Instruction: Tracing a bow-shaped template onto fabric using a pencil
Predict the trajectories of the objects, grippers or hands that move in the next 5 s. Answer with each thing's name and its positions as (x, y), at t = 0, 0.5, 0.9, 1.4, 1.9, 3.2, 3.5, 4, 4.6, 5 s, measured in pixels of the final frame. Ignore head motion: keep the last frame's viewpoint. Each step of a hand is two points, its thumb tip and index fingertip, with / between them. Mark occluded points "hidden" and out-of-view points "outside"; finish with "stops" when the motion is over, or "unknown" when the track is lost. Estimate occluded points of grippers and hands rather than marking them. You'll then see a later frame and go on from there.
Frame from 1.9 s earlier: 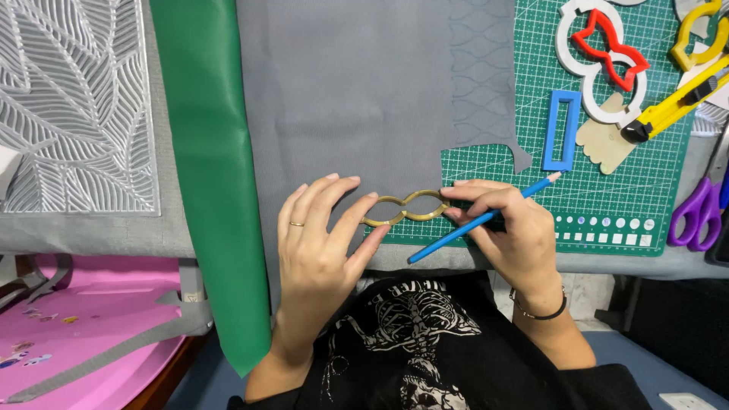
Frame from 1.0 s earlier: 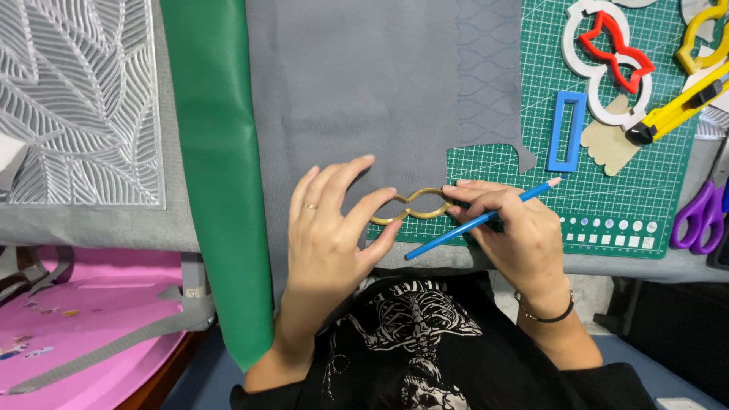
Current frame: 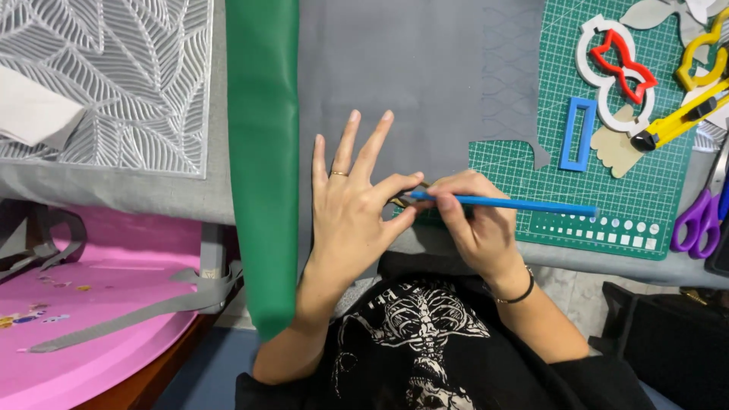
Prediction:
blue pencil: (501, 203) (480, 212) (483, 201) (493, 159) (536, 155) (529, 180) (528, 179) (501, 182) (531, 163) (516, 172)
right hand: (444, 196)/(434, 190) (423, 199)/(418, 202) (427, 196)/(421, 197) (442, 181)/(446, 200) (475, 173)/(467, 199) (479, 180)/(485, 184) (476, 182)/(478, 185) (450, 188)/(451, 188) (479, 173)/(484, 176) (465, 184)/(469, 184)

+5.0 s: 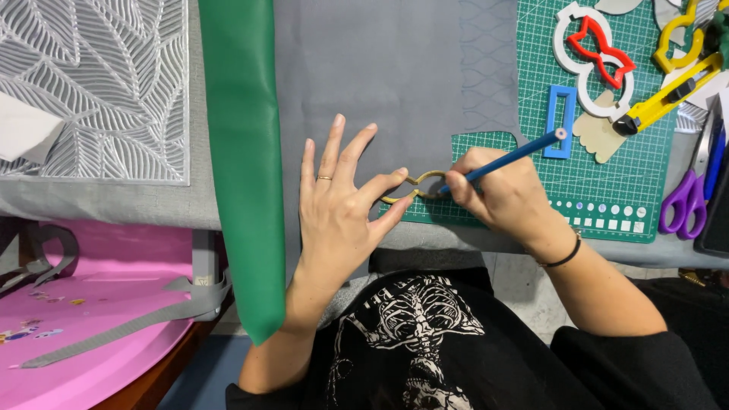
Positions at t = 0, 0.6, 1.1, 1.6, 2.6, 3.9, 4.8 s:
blue pencil: (501, 162) (486, 161) (459, 166) (453, 219) (461, 218) (495, 209) (500, 185)
right hand: (452, 176)/(456, 176) (435, 176)/(438, 175) (410, 188)/(417, 186) (393, 209)/(395, 199) (409, 197)/(412, 192) (437, 195)/(444, 198) (445, 178)/(456, 178)

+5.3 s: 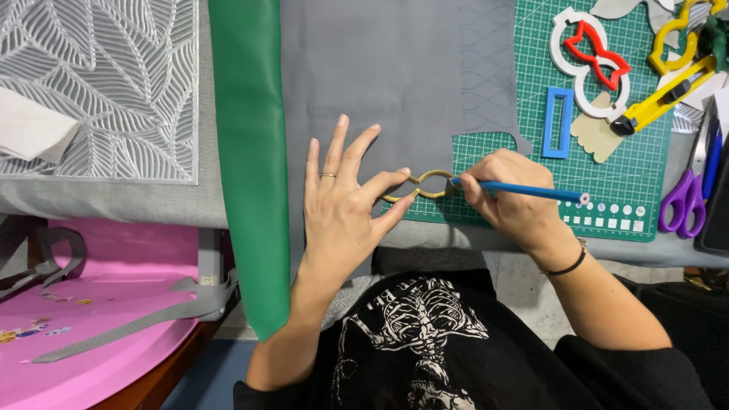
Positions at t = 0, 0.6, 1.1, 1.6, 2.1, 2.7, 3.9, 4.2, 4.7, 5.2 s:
gold bow-shaped template: (417, 186) (418, 187) (426, 260) (416, 160) (425, 161) (420, 162) (420, 160) (415, 166) (407, 165) (406, 164)
blue pencil: (518, 189) (514, 188) (564, 228) (504, 179) (498, 174) (498, 172) (594, 166) (519, 134) (474, 154) (466, 156)
left hand: (414, 194)/(406, 178) (414, 195)/(407, 178) (424, 278)/(418, 249) (411, 174)/(401, 145) (411, 181)/(401, 141) (398, 179)/(392, 153) (408, 170)/(402, 153) (408, 173)/(403, 155) (401, 171)/(401, 154) (400, 173)/(399, 155)
right hand: (463, 176)/(476, 182) (462, 176)/(478, 182) (540, 202)/(522, 186) (466, 166)/(460, 148) (462, 159)/(459, 152) (460, 168)/(466, 152) (554, 160)/(500, 142) (448, 152)/(435, 148) (413, 162)/(435, 155) (408, 163)/(427, 157)

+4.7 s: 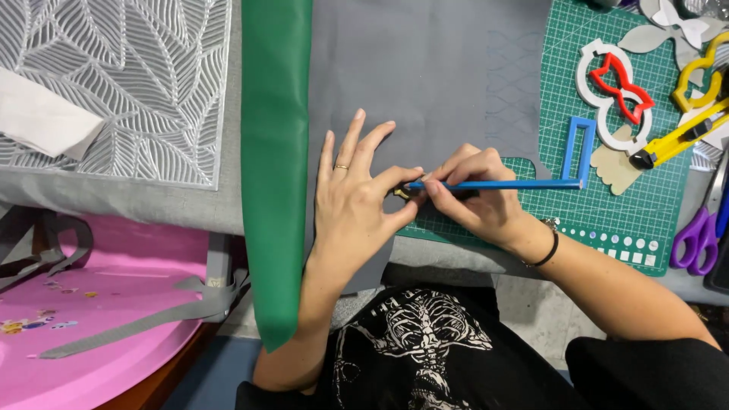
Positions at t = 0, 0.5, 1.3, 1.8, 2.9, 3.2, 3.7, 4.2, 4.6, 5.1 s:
blue pencil: (494, 184) (485, 185) (492, 146) (506, 137) (511, 187) (526, 200) (515, 202) (506, 208) (479, 212) (492, 204)
right hand: (431, 187)/(454, 181) (426, 186)/(446, 182) (438, 175)/(459, 166) (449, 163)/(473, 156) (437, 180)/(458, 185) (457, 181)/(477, 202) (450, 184)/(471, 206) (443, 185)/(463, 204) (419, 196)/(435, 193) (432, 184)/(448, 201)

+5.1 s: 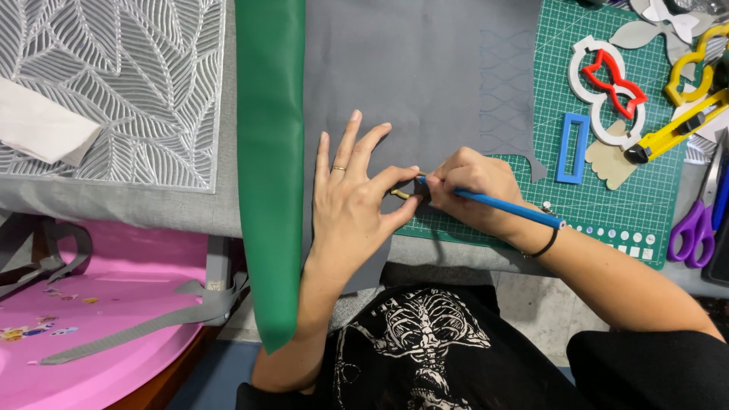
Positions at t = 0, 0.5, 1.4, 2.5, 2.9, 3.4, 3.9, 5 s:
blue pencil: (490, 200) (477, 198) (528, 178) (509, 181) (533, 180) (537, 179) (531, 179) (520, 146)
right hand: (429, 182)/(446, 198) (416, 197)/(414, 191) (464, 167)/(481, 168) (447, 174)/(461, 174) (474, 170)/(488, 168) (478, 170)/(493, 172) (474, 175)/(489, 175) (471, 165)/(484, 164)

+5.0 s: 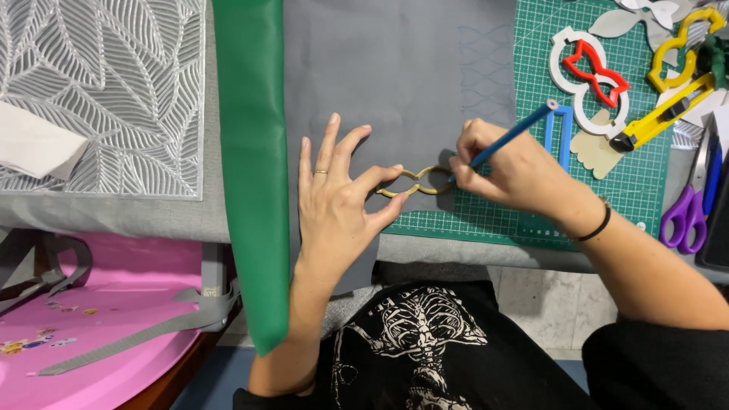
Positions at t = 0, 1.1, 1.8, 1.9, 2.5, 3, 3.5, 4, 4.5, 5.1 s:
gold bow-shaped template: (416, 181) (411, 147) (418, 164) (418, 164) (417, 157) (417, 156) (417, 155) stops
blue pencil: (502, 141) (554, 161) (511, 145) (511, 144) (511, 140) (511, 140) (525, 135) (558, 107) (524, 96) (556, 113)
left hand: (407, 192)/(398, 176) (400, 159)/(389, 134) (399, 179)/(404, 152) (399, 179)/(403, 150) (397, 173)/(403, 143) (399, 169)/(404, 141) stops
right hand: (455, 162)/(468, 160) (504, 160)/(493, 136) (458, 168)/(461, 153) (458, 170)/(460, 153) (454, 162)/(458, 146) (454, 161)/(458, 146) (477, 167)/(467, 136) (507, 125)/(530, 114) (482, 113)/(497, 105) (504, 125)/(520, 116)

